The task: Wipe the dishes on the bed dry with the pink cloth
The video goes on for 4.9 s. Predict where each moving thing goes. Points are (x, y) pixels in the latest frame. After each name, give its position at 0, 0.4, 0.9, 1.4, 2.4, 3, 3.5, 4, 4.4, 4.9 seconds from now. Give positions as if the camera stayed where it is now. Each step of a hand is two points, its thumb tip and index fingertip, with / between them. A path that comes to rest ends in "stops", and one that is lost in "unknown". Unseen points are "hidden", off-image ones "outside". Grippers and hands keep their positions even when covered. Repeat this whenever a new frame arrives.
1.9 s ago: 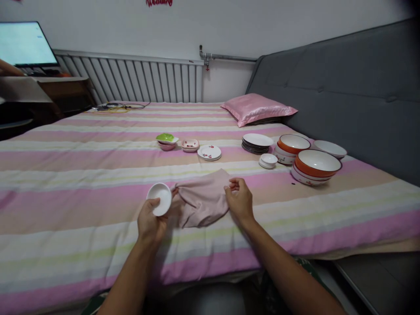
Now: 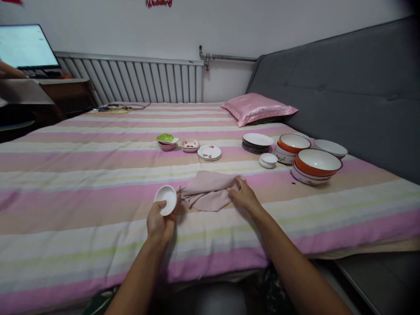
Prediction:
small white bowl: (165, 200) (162, 201) (170, 201) (176, 203) (169, 202) (172, 197) (190, 209) (193, 209) stops
pink cloth: (210, 191) (208, 190) (209, 187) (211, 187) (212, 197) (211, 203) (214, 201) (212, 204) (212, 202) (213, 194)
left hand: (168, 202)/(168, 190) (165, 204)/(167, 193) (171, 204)/(173, 196) (176, 206)/(179, 196) (167, 204)/(169, 197) (171, 204)/(175, 199) (186, 208)/(186, 214) (190, 209)/(190, 215) stops
right hand: (230, 187)/(234, 175) (215, 200)/(215, 195) (213, 202)/(206, 203) (209, 204)/(208, 208) (208, 209)/(210, 213) (209, 253)/(195, 244) (218, 258)/(202, 240) (220, 222)/(215, 222) (216, 201)/(208, 203) (209, 218)/(207, 213)

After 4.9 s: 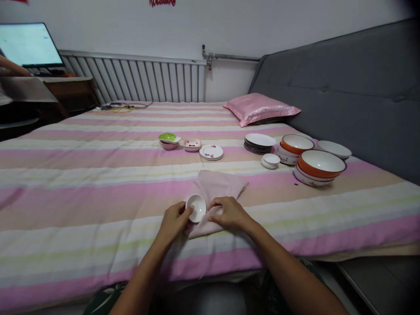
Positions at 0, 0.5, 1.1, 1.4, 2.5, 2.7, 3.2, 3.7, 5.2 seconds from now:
left hand: (195, 207)/(192, 214) (196, 207)/(193, 213) (199, 209)/(195, 216) (197, 209)/(192, 216) (196, 208)/(201, 197) (193, 210)/(198, 198) (192, 215)/(197, 212) (198, 211)/(198, 209) (194, 219)/(199, 215)
right hand: (210, 217)/(209, 212) (209, 209)/(206, 209) (205, 205)/(211, 210) (204, 212)/(210, 215) (208, 207)/(204, 197) (210, 204)/(206, 196) (210, 208)/(200, 202) (211, 200)/(208, 193) (207, 208)/(200, 199)

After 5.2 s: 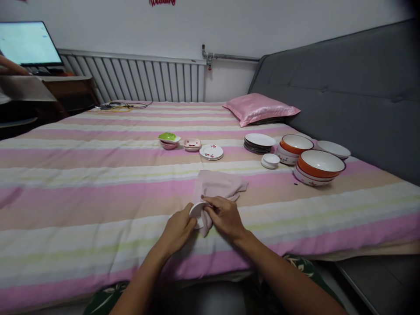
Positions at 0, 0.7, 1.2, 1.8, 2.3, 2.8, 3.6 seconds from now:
small white bowl: (198, 214) (201, 207) (199, 208) (198, 207) (199, 210) (200, 227) (200, 222)
left hand: (194, 218)/(199, 214) (202, 215)/(203, 205) (208, 212)/(203, 203) (203, 210)/(202, 203) (199, 218)/(203, 212) (196, 225)/(201, 228) (195, 221)/(196, 226)
right hand: (207, 207)/(200, 199) (209, 202)/(207, 197) (208, 203)/(207, 197) (208, 203)/(206, 209) (207, 202)/(207, 205) (202, 214)/(204, 214) (213, 195)/(211, 192)

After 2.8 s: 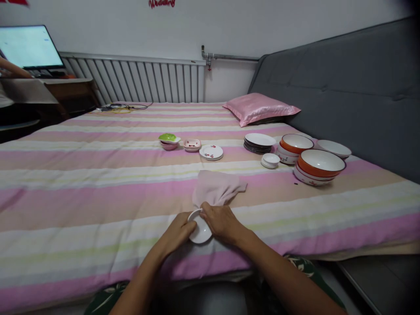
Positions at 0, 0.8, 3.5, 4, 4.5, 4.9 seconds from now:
small white bowl: (200, 227) (201, 222) (269, 157) stops
pink cloth: (217, 189) (212, 186) (210, 194) stops
left hand: (196, 226)/(200, 228) (194, 221)/(196, 226) (201, 207)/(203, 209) (200, 211)/(203, 211) (199, 211)/(202, 212) (190, 202)/(192, 204)
right hand: (202, 214)/(204, 214) (213, 195)/(211, 192) unknown

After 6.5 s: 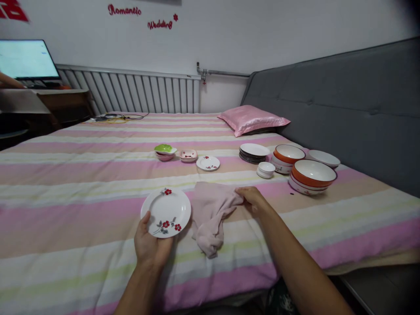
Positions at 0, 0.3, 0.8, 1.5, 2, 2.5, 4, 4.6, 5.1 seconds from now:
pink cloth: (211, 211) (213, 212) (230, 216) (215, 206) (219, 208) (208, 207) (225, 217) (213, 218) (209, 219)
white plate with red flowers: (166, 213) (166, 213) (168, 213) (170, 214) (185, 219) (183, 218) (179, 218) (168, 213) (174, 215)
left hand: (154, 212)/(159, 201) (154, 212)/(160, 201) (155, 212)/(161, 201) (157, 213)/(164, 202) (170, 216)/(180, 204) (168, 216)/(183, 207) (161, 214)/(174, 202) (144, 214)/(160, 200) (155, 216)/(171, 206)

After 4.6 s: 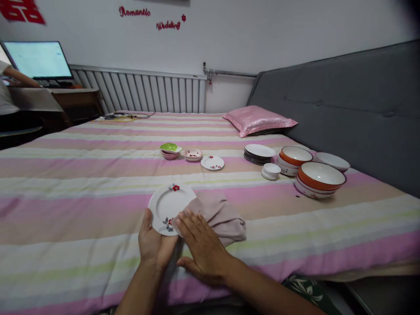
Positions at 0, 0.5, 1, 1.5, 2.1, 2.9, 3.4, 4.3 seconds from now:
pink cloth: (217, 216) (213, 216) (223, 214) (205, 216) (224, 218) (214, 232) (219, 222) (215, 217)
white plate with red flowers: (173, 209) (180, 211) (181, 212) (179, 212) (192, 217) (195, 244) (201, 212) (193, 204)
left hand: (150, 209)/(165, 197) (161, 211)/(176, 202) (162, 211)/(176, 199) (160, 208)/(175, 199) (181, 212)/(190, 203) (191, 221)/(197, 225) (181, 209)/(192, 209) (204, 220)/(204, 221)
right hand: (175, 267)/(177, 222) (174, 280)/(172, 231) (185, 247)/(181, 214) (214, 205)/(215, 198) (209, 208)/(211, 210) (203, 218)/(207, 220) (217, 199)/(221, 207) (209, 206)/(208, 202)

